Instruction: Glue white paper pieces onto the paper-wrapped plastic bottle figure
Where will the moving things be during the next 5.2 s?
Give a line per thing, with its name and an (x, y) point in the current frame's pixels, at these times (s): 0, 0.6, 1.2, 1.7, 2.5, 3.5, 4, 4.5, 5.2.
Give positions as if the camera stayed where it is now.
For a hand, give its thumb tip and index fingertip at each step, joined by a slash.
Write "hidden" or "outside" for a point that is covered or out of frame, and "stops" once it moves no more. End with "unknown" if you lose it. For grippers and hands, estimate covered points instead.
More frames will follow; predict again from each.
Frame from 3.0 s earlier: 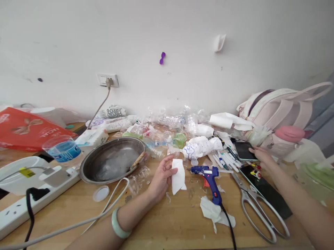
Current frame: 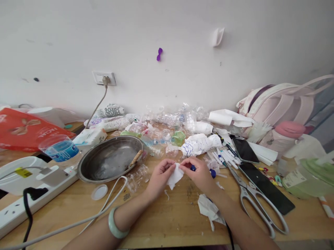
small white paper piece: (175, 175) (175, 172) (173, 171) (173, 166) (170, 168) (171, 168) (173, 169) (175, 168) (173, 163)
left hand: (179, 165)/(176, 167) (178, 163)/(174, 166) (177, 163)/(175, 165) (175, 164)/(179, 162) (179, 171)/(179, 172) (178, 170)/(179, 175) (180, 171)/(178, 174) (180, 168)/(177, 174) (179, 165)/(177, 171)
right hand: (181, 166)/(180, 167) (182, 163)/(180, 165) (183, 165)/(182, 166) (184, 165)/(183, 168) (183, 168)/(184, 173) (182, 165)/(183, 169) (181, 169)/(179, 174) (181, 170)/(177, 175) (179, 172)/(182, 175)

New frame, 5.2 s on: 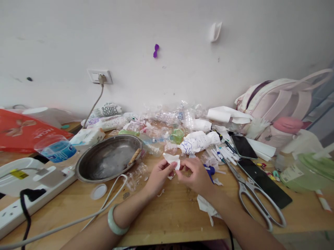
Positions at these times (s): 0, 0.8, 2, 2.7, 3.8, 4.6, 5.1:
small white paper piece: (172, 160) (170, 161) (169, 160) (169, 161) (177, 163) stops
left hand: (178, 163)/(176, 168) (177, 163)/(175, 168) (172, 158)/(173, 166) (172, 160)/(166, 157) (176, 163)/(176, 170) (176, 163)/(176, 167) (176, 163)/(176, 165)
right hand: (178, 169)/(181, 172) (179, 165)/(184, 170) (181, 165)/(179, 170) (181, 166)/(180, 169) (181, 161)/(180, 165) (184, 161)/(184, 170) (182, 162)/(183, 171)

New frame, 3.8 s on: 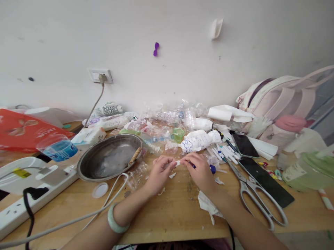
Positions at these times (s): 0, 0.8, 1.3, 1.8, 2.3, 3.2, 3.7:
small white paper piece: (177, 162) (179, 164) (177, 165) (179, 166) (180, 171) (176, 161) (176, 161)
right hand: (182, 160)/(181, 164) (184, 160)/(185, 169) (183, 161)/(184, 170) (183, 160)/(184, 169) (180, 162)/(182, 171) (182, 162)/(179, 164) (184, 160)/(181, 162)

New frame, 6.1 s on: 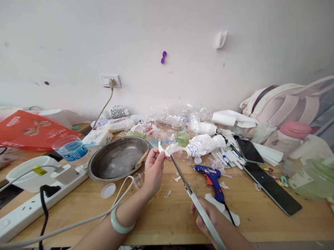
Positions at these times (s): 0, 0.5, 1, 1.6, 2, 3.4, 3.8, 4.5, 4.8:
small white paper piece: (164, 150) (165, 150) (168, 152) (170, 153) (169, 153) (174, 156) (176, 158) stops
large silver scissors: hidden (188, 191) (188, 191) (187, 190) (184, 187) (219, 184) (251, 193) (250, 187) (250, 187)
left hand: (164, 152)/(163, 154) (167, 152)/(165, 156) (172, 155)/(169, 159) (173, 156)/(171, 159) (171, 155)/(170, 159) (176, 157)/(174, 160) (178, 159)/(176, 162) (179, 163)/(176, 165) (178, 162)/(175, 162)

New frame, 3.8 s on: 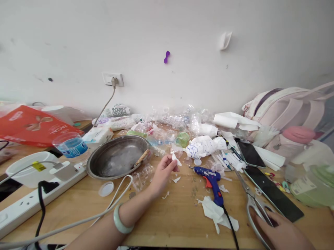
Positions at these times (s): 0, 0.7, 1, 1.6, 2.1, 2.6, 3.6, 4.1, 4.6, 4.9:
blue hot glue gun: (211, 178) (211, 178) (210, 177) (213, 149) (209, 161) stops
right hand: (252, 210)/(257, 216) (228, 189)/(230, 193) (209, 186)/(214, 190) (207, 163)/(209, 158) (203, 168)/(209, 168) (205, 172)/(208, 172) (206, 173)/(207, 172) (207, 173)/(208, 172) (207, 172)/(208, 171) (206, 170)/(208, 168)

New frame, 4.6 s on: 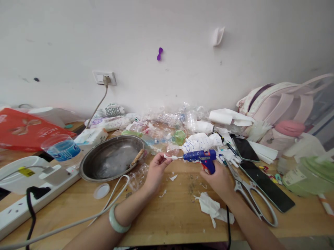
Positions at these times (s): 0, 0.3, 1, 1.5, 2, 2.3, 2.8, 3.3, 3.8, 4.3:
right hand: (203, 168)/(204, 167) (203, 167)/(204, 165) (197, 167)/(201, 166) (197, 168)/(200, 167) stops

